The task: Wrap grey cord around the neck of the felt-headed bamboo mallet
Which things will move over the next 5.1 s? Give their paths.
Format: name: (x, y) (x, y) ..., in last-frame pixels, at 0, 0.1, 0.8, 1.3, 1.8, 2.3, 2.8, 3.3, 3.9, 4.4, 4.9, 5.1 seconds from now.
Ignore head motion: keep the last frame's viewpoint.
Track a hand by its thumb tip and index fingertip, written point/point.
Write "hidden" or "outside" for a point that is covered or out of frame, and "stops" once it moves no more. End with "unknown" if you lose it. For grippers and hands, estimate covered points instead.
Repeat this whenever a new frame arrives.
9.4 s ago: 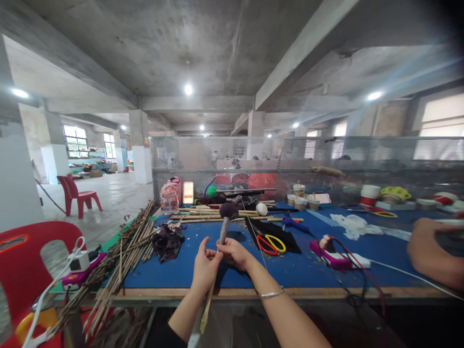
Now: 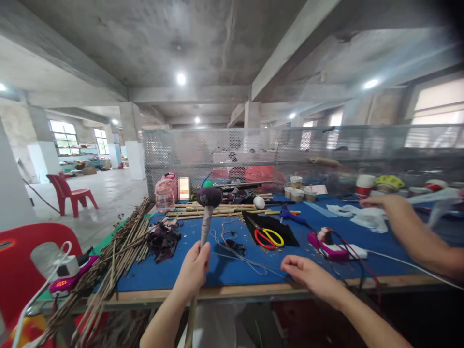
felt-headed bamboo mallet: (202, 251) (204, 253) (207, 249) (206, 251) (193, 236) (207, 244) (203, 242) (205, 237) (209, 249) (208, 249) (216, 244) (217, 244)
grey cord: (245, 259) (249, 261) (237, 261) (232, 254) (213, 254) (218, 254) (216, 259) (217, 266) (224, 264) (225, 266) stops
left hand: (211, 244)/(206, 256) (213, 243)/(209, 255) (213, 237)/(214, 246) (212, 239)/(209, 248) (203, 224)/(199, 234) (214, 236)/(214, 244) (207, 233)/(209, 239) (210, 230)/(210, 236) (206, 231)/(218, 237) (218, 245)/(209, 241) (220, 247)/(214, 245) (217, 245)/(217, 255)
right hand: (280, 264)/(281, 268) (272, 260)/(273, 256) (209, 236)/(212, 234) (251, 262)/(254, 263) (220, 235)/(220, 234) (226, 221)/(223, 222) (208, 228)/(210, 238) (209, 228)/(211, 237) (211, 243)/(209, 243) (211, 244)/(211, 246) (216, 235)/(217, 240) (216, 235)/(217, 238)

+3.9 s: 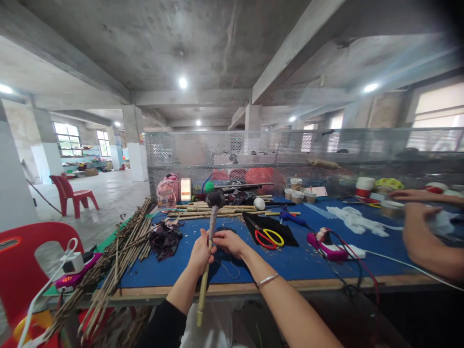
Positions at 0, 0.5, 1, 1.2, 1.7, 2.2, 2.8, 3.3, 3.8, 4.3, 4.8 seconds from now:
grey cord: (225, 261) (226, 263) (227, 264) (228, 263) (227, 264) (227, 262) (227, 260) (227, 258) (225, 257) (224, 255) (221, 250)
left hand: (207, 228)/(219, 234) (218, 242)/(210, 239) (221, 244)/(215, 242) (217, 242)/(218, 251) (218, 241)/(212, 235) (219, 243)/(211, 235) (221, 246)/(211, 235) (222, 248)/(211, 235) (220, 244)/(207, 233) (220, 246)/(207, 234) (220, 245)/(211, 235)

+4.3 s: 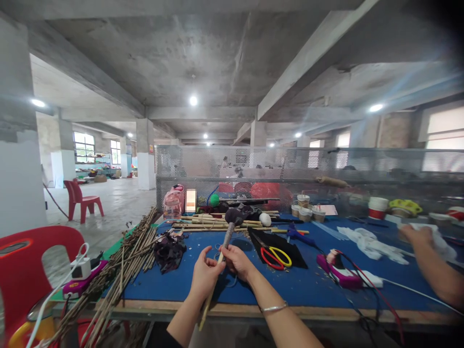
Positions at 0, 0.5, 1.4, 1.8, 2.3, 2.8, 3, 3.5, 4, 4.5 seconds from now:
grey cord: (228, 272) (226, 266) (222, 257) (220, 254) stops

